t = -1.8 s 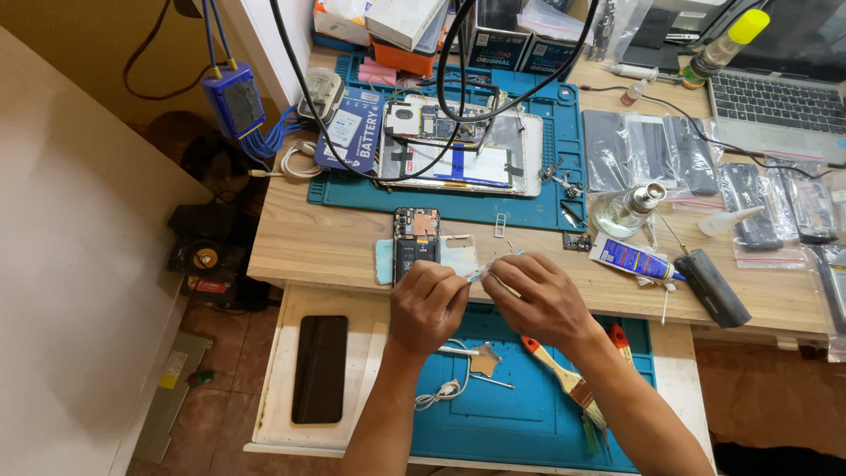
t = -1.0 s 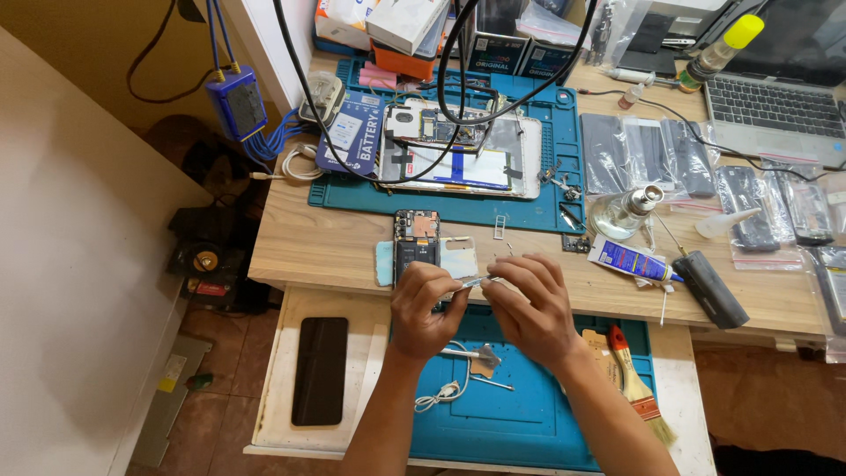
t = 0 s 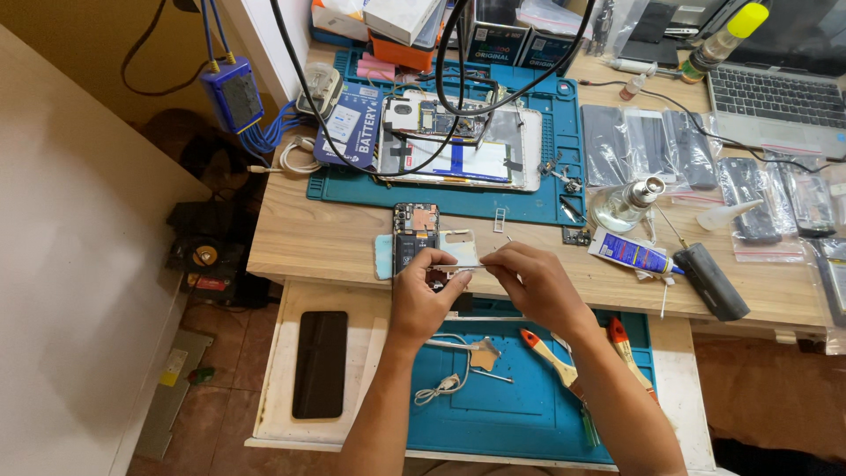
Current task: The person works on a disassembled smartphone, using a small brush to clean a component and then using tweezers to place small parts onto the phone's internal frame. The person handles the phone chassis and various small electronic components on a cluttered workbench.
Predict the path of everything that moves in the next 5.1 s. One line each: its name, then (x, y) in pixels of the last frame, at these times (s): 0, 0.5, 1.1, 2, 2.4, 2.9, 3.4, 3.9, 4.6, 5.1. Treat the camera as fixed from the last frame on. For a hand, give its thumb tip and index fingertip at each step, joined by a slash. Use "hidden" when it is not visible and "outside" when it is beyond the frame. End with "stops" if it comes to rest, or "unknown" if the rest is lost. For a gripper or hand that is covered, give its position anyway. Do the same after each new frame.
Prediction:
silver phone midframe: (473, 290) (433, 254) (438, 260) (448, 264) (463, 262) (490, 266) (521, 285) (523, 290) (534, 301) (533, 305)
left hand: (469, 275)/(455, 263) (386, 237)/(386, 232) (399, 242)/(397, 236) (409, 247)/(411, 240) (421, 247)/(420, 240) (451, 254)/(453, 243) (498, 275)/(504, 270) (507, 281)/(511, 277) (522, 293)/(526, 288) (516, 289)/(519, 289)
right hand: (491, 265)/(478, 262) (524, 268)/(519, 279) (451, 318)/(435, 311) (475, 334)/(477, 337) (557, 315)/(556, 296) (555, 278)/(545, 248) (541, 294)/(546, 264) (527, 293)/(536, 265) (525, 296)/(529, 290) (527, 291)/(527, 287)

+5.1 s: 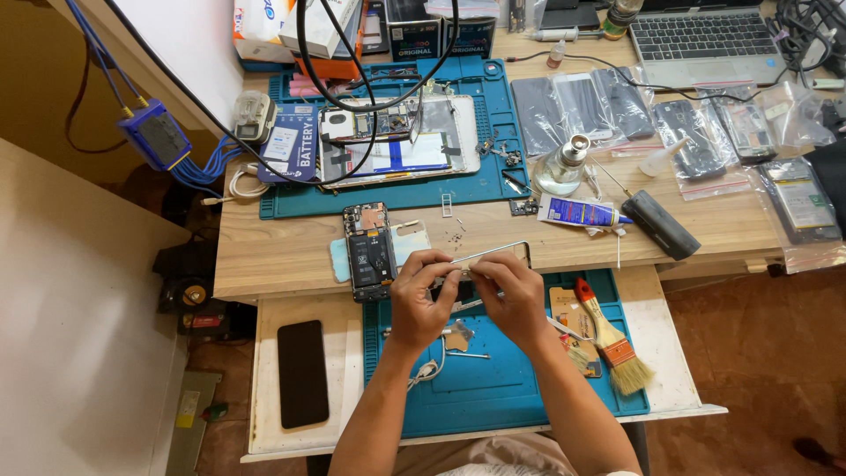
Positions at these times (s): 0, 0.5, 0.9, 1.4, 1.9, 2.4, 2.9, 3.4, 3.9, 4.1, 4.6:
silver phone midframe: (477, 280) (473, 283) (474, 289) (473, 291) (473, 293) (475, 294) (472, 290) (473, 291) (477, 291) (487, 291) (541, 289)
left hand: (456, 268)/(460, 267) (441, 265)/(451, 255) (446, 268)/(455, 262) (453, 268)/(458, 263) (463, 271)/(458, 268) (460, 278)/(454, 266) (466, 279)/(460, 278) (470, 282)/(460, 280) (460, 281)/(452, 274) (472, 282)/(463, 274) (530, 280)/(523, 272)
right hand: (472, 269)/(469, 264) (479, 265)/(475, 267) (473, 268)/(474, 268) (472, 269)/(475, 269) (471, 271)/(474, 267) (473, 271)/(474, 271) (476, 275)/(478, 278) (478, 278)/(480, 282) outside outside outside

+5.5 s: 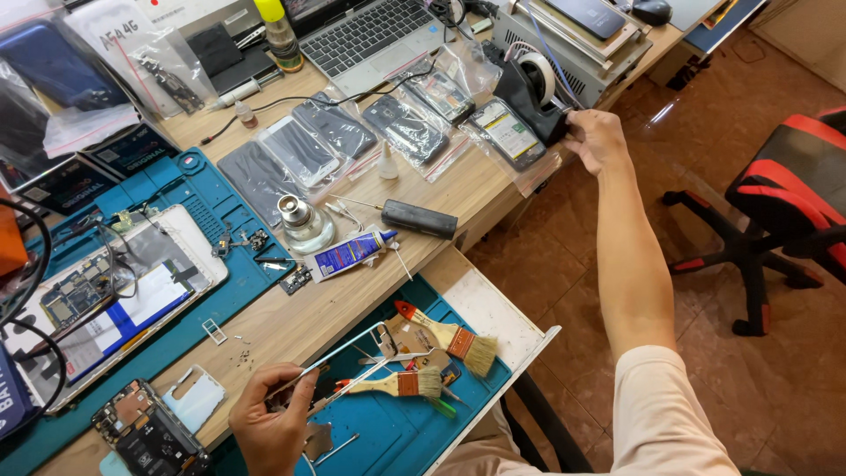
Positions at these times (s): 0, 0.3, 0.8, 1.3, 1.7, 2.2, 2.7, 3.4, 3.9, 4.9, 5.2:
silver phone midframe: (333, 370) (320, 381) (283, 428) (255, 467) (259, 467) (264, 468) (263, 470) (265, 466) (258, 468) (248, 475) (259, 459)
left hand: (313, 375)/(304, 370) (302, 382)/(294, 382) (281, 419)/(275, 427) (251, 456)/(245, 468) (253, 457)/(248, 469) (258, 459)/(251, 472) (254, 462)/(249, 474) (252, 464)/outside (245, 463)/outside (240, 469)/outside (232, 462)/outside
right hand: (569, 114)/(572, 119) (580, 118)/(575, 119) (313, 384)/(303, 394) (262, 440)/(185, 426) (264, 445)/(180, 426) (262, 448)/(184, 417) (263, 451)/(188, 416) (263, 460)/(205, 392) outside/(199, 395) (276, 443)/(252, 454) (294, 419)/(273, 409)

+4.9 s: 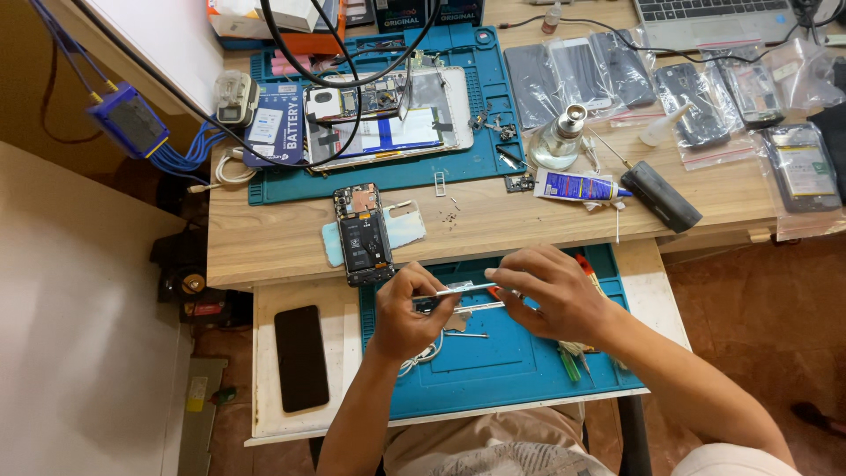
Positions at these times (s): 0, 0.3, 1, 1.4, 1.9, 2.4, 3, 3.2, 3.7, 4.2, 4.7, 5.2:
silver phone midframe: (468, 297) (470, 293) (470, 293) (472, 283) (474, 272) (484, 277) (492, 309) (488, 313) (484, 317) (487, 317) (497, 289) (511, 244)
left hand: (457, 290)/(432, 299) (449, 282)/(422, 285) (434, 274)/(444, 252) (427, 269)/(432, 250) (422, 266)/(426, 253) (435, 274)/(437, 259) (463, 294)/(468, 292) (464, 295)/(467, 295) (464, 299)/(464, 301) (463, 298)/(468, 300) (447, 278)/(459, 270) (399, 256)/(420, 262)
right hand: (501, 289)/(487, 283) (509, 283)/(500, 264) (515, 265)/(500, 250) (524, 252)/(510, 239) (533, 258)/(518, 222) (527, 296)/(528, 224) (530, 313)/(505, 246) (525, 316)/(502, 249) (518, 323)/(498, 251) (525, 323)/(499, 252) (548, 296)/(524, 230) (549, 273)/(573, 220)

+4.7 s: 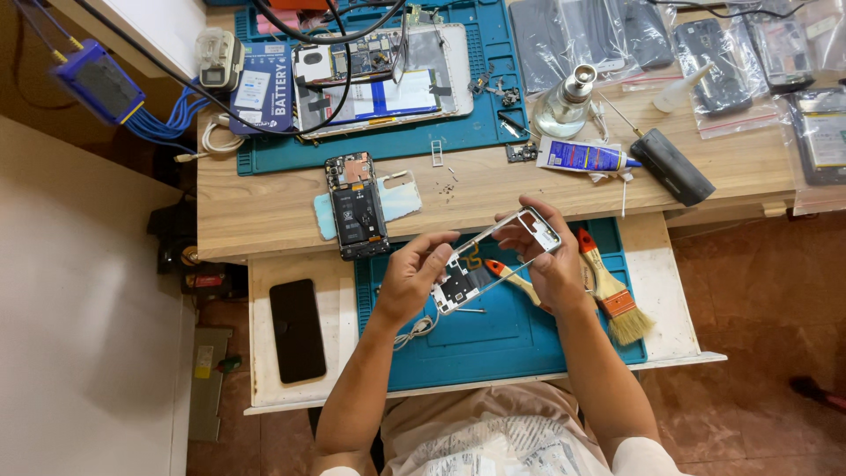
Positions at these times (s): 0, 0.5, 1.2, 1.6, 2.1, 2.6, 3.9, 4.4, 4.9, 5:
silver phone midframe: (493, 259) (509, 212) (409, 213) (399, 220) (405, 228) (421, 230) (445, 253) (447, 257) (456, 263) (452, 264)
small silver side button strip: (452, 173) (452, 173) (452, 173) (452, 173) (466, 179) (480, 184) (497, 203) (500, 196) hidden hidden
left hand: (442, 248)/(455, 239) (391, 224)/(414, 230) (390, 225)/(393, 199) (369, 224)/(374, 197) (375, 234)/(380, 205) (389, 230)/(402, 206) (420, 238)/(429, 227) (419, 247)/(429, 236) (428, 250)/(438, 237) (427, 249)/(440, 244)
right hand: (546, 266)/(524, 198) (548, 242)/(576, 186) (473, 292)/(496, 228) (473, 181)/(461, 175) (471, 179)/(467, 180) (491, 176)/(491, 175) (504, 203)/(505, 197) (504, 199)/(507, 187) (481, 226)/(478, 206) (473, 233)/(466, 212)

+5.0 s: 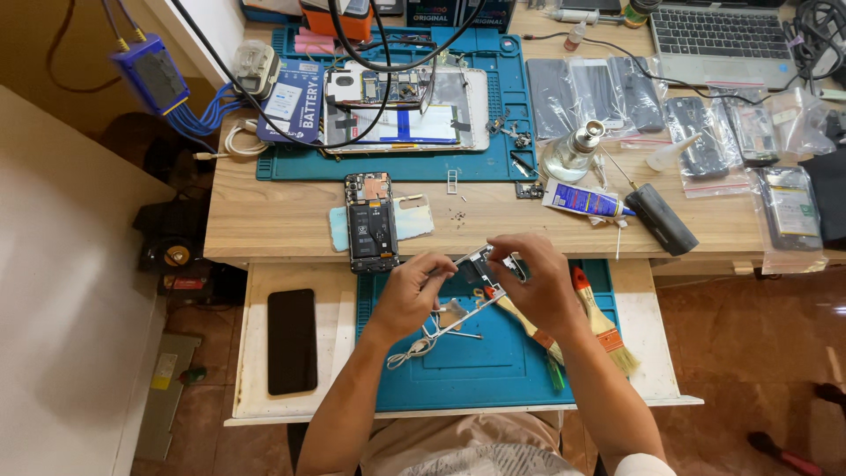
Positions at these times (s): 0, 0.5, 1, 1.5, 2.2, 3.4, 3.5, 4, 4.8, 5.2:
silver phone midframe: (467, 288) (457, 292) (459, 294) (460, 294) (460, 293) (462, 304) stops
right hand: (490, 261)/(487, 240) (468, 272)/(462, 242) (467, 275)/(465, 275) (476, 265)/(476, 269) (469, 264)/(470, 266) (468, 273)/(472, 274) (468, 274)/(472, 275) (494, 213)/(485, 207) (471, 200)/(473, 198) (474, 203)/(474, 199)

